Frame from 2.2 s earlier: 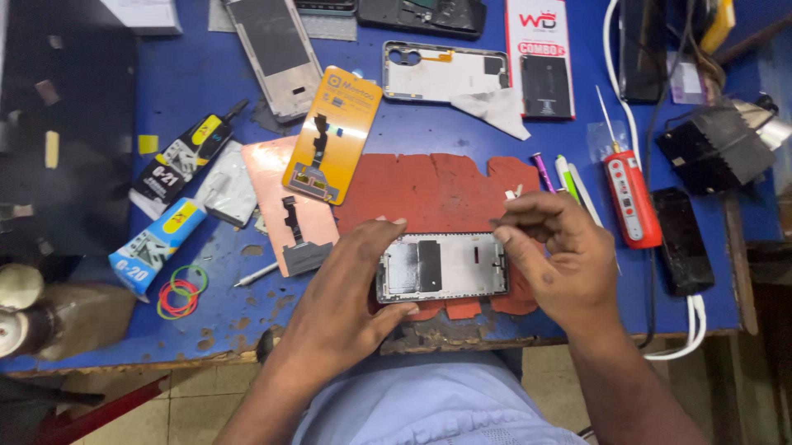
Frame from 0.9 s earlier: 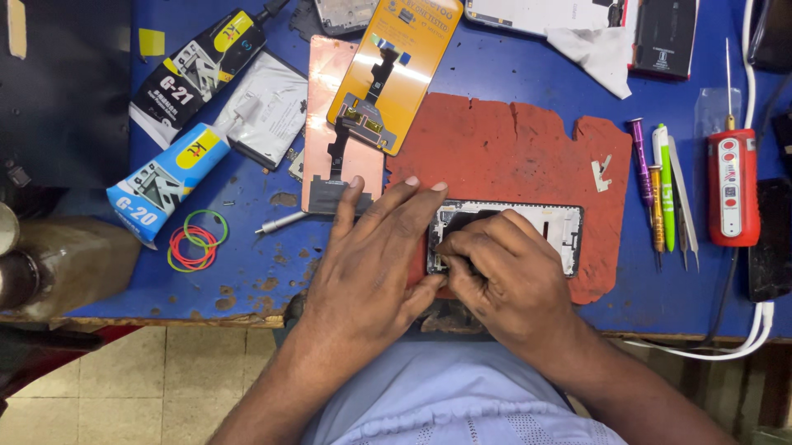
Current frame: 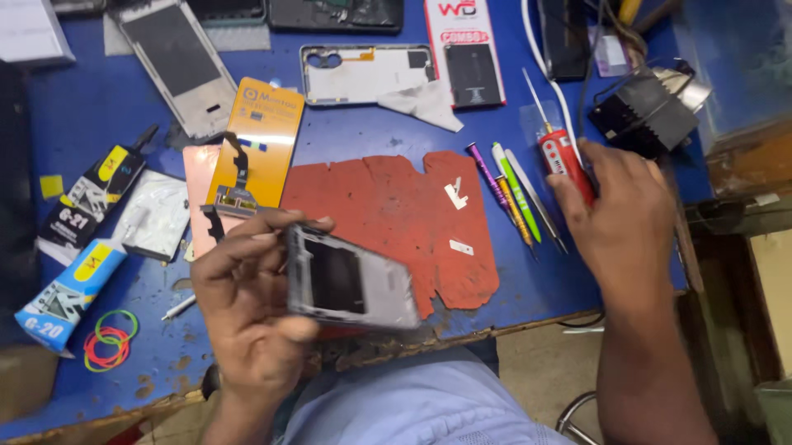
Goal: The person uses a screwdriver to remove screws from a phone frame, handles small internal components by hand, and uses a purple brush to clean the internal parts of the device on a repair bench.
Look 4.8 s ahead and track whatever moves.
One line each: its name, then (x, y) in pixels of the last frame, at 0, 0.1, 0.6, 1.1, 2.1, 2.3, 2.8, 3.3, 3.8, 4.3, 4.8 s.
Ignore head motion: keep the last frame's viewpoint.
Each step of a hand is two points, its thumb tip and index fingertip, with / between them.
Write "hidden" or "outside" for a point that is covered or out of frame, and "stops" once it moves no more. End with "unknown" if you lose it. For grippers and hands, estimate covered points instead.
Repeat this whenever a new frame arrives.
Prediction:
phone frame with silver plate and black patch: (350, 279) (337, 287) (350, 347) (349, 356) (349, 359) (349, 360) (334, 360) (295, 372) (293, 373) (298, 356) (314, 340)
red electric screwdriver: (566, 167) (570, 169) (527, 236) (479, 255) (483, 260) (485, 262) (508, 256) (505, 229) (499, 228) (479, 235) (462, 249)
left hand: (326, 335)/(271, 249) (252, 286)/(271, 225) (269, 264)/(353, 231) (280, 266)/(361, 248) (280, 265)/(362, 250) (283, 268)/(363, 250) (280, 256)/(373, 251) (333, 260)/(377, 303) (332, 267)/(381, 308) (336, 253)/(379, 291) (339, 241)/(381, 279)
right hand: (563, 168)/(582, 154) (552, 183)/(592, 140) (507, 263)/(517, 205) (463, 276)/(457, 232) (466, 282)/(462, 238) (468, 283)/(464, 240) (497, 271)/(486, 229) (475, 251)/(454, 228) (468, 254)/(442, 233) (445, 275)/(421, 251) (426, 287)/(405, 276)

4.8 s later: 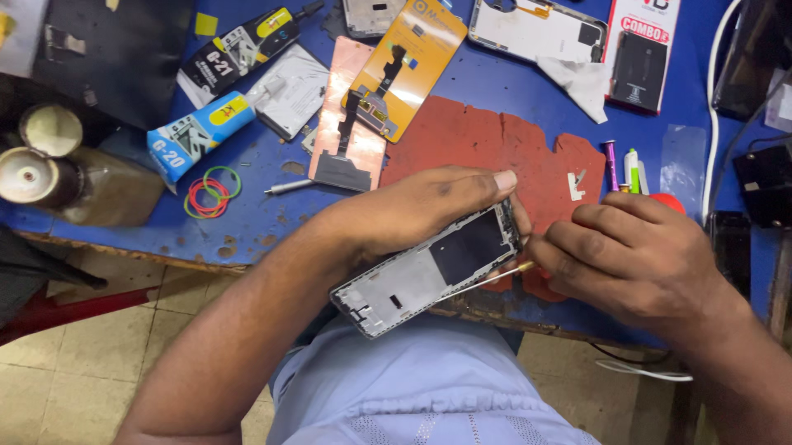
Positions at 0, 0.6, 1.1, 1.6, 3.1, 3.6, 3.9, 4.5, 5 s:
phone frame with silver plate and black patch: (428, 268) (434, 264) (440, 252) (412, 179) (400, 158) (371, 157) (376, 167) (387, 180) (389, 191)
red electric screwdriver: (588, 241) (572, 257) (560, 261) (548, 285) (521, 301) (510, 315) (505, 314) (494, 308) (489, 307)
left hand: (502, 179)/(515, 235) (505, 168)/(520, 223) (501, 151)/(519, 203) (367, 40)/(459, 66) (294, 77)/(377, 49) (200, 162)/(276, 71) (205, 186)/(281, 81) (240, 215)/(292, 101) (244, 236)/(302, 121)
right hand: (547, 262)/(535, 242) (522, 273)/(502, 264) (517, 287)/(494, 268) (534, 306)/(529, 260) (506, 320)/(504, 268) (490, 333)/(494, 280) (487, 332)/(490, 279) (479, 324)/(480, 273) (472, 323)/(479, 263)

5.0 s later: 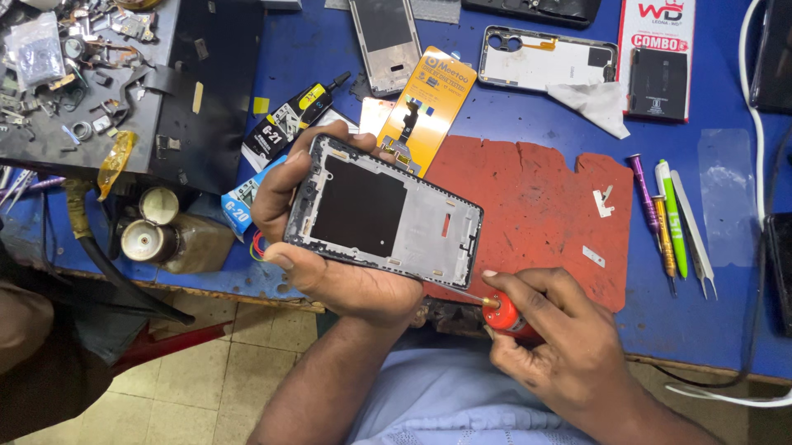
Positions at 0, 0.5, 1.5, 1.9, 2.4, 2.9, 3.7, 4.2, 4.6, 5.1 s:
phone frame with silver plate and black patch: (384, 213) (393, 220) (405, 229) (411, 235) (420, 240) (426, 242) (436, 244) (449, 243) (423, 202) (427, 178)
red electric screwdriver: (511, 316) (507, 316) (501, 313) (497, 314) (491, 316) (493, 316) (494, 313) (513, 313) (529, 316) (523, 326)
left hand: (271, 253)/(316, 167) (285, 260)/(320, 172) (308, 273)/(345, 189) (319, 280)/(353, 195) (336, 290)/(366, 204) (347, 301)/(368, 204) (396, 306)/(381, 202) (426, 316)/(386, 171) (459, 269)/(360, 188) (468, 259)/(389, 259)
right hand: (498, 333)/(495, 274) (492, 328)/(494, 268) (488, 327)/(486, 268) (484, 329)/(482, 269) (480, 331)/(476, 270) (482, 332)/(476, 270) (481, 328)/(474, 267) (503, 329)/(497, 265) (516, 346)/(513, 273) (519, 344)/(510, 278)

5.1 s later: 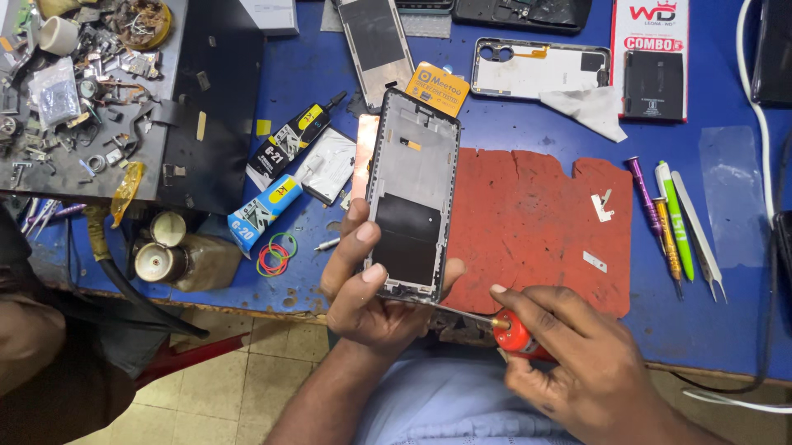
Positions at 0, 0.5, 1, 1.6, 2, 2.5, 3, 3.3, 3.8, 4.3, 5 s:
phone frame with silver plate and black patch: (413, 194) (417, 195) (428, 197) (431, 197) (431, 203) (422, 322) (430, 344) (430, 345) (434, 342) (431, 337) (394, 344)
red electric screwdriver: (520, 335) (524, 334) (535, 326) (522, 341) (513, 341) (591, 278) (576, 283) (582, 286) (589, 289) (612, 282) (642, 231)
left hand: (460, 270)/(377, 274) (459, 272)/(376, 275) (465, 280)/(378, 270) (468, 280)/(375, 270) (470, 282)/(376, 270) (358, 246)/(453, 210) (385, 248)/(483, 253) (389, 249)/(484, 256) (397, 247)/(489, 251) (389, 243)/(484, 236) (443, 266)/(477, 301)
right hand: (518, 353)/(504, 288) (520, 353)/(507, 288) (524, 349)/(519, 281) (516, 363)/(503, 297) (503, 362)/(489, 295) (572, 288)/(576, 234) (558, 298)/(557, 244) (557, 307)/(562, 249) (582, 304)/(571, 249) (586, 297)/(593, 230) (602, 276)/(572, 241)

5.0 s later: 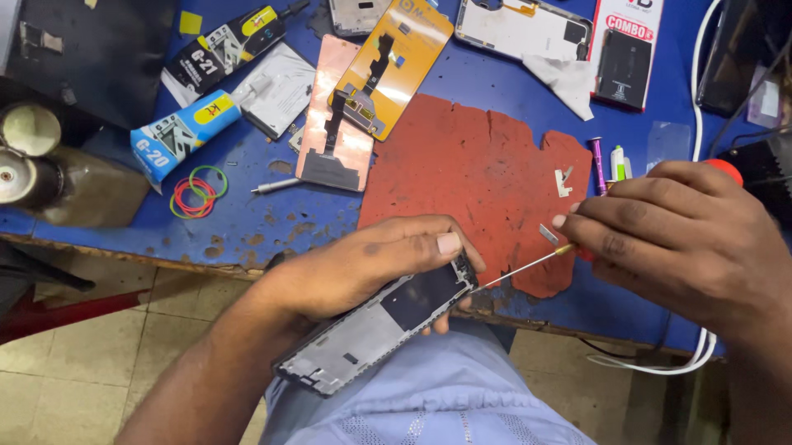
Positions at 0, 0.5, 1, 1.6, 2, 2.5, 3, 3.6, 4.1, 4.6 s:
phone frame with silver plate and black patch: (377, 324) (369, 321) (375, 313) (386, 304) (387, 306) (390, 301) (399, 286) (402, 274) (410, 270) (365, 217)
red electric screwdriver: (637, 220) (605, 225) (579, 234) (574, 240) (569, 234) (547, 246) (521, 258) (538, 251) (529, 261) (512, 308)
left hand: (452, 238)/(472, 279) (445, 236)/(466, 279) (451, 223)/(463, 271) (449, 208)/(467, 260) (456, 211)/(475, 258) (448, 204)/(464, 243) (451, 191)/(469, 221) (453, 176)/(471, 214) (462, 169)/(477, 204) (281, 113)/(370, 108)
right hand: (585, 259)/(567, 222) (560, 265)/(545, 226) (538, 277)/(522, 237) (529, 278)/(512, 246) (524, 274)/(509, 246) (502, 286)/(481, 272) (484, 301)/(449, 282) (497, 292)/(466, 274) (487, 295)/(454, 277) (499, 324)/(492, 276)

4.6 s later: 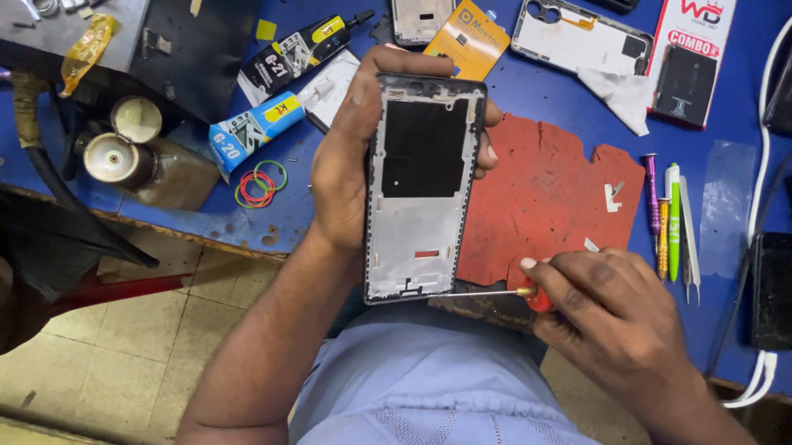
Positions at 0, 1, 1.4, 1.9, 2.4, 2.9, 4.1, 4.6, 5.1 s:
phone frame with silver plate and black patch: (423, 188) (418, 187) (473, 178) (517, 194) (503, 218) (488, 188) (493, 224) stops
red electric screwdriver: (551, 298) (643, 258) (699, 250) (724, 254) stops
small flat metal blade: (592, 245) (592, 245) (592, 245) (588, 248) (529, 226) (496, 210) stops
left hand: (361, 84)/(435, 87) (349, 90)/(427, 89) (438, 183)/(449, 110) (523, 266)/(504, 154) (514, 289)/(510, 185) (499, 256)/(474, 153) (512, 291)/(509, 191) (509, 289)/(501, 194) (510, 287)/(497, 193)
right hand: (537, 313)/(534, 262) (612, 263)/(649, 206) (680, 237)/(734, 214) (595, 258)/(608, 250) (545, 235)/(550, 220) (508, 216)/(512, 202) (503, 226)/(507, 209) (509, 222)/(512, 208) (502, 224)/(509, 208)

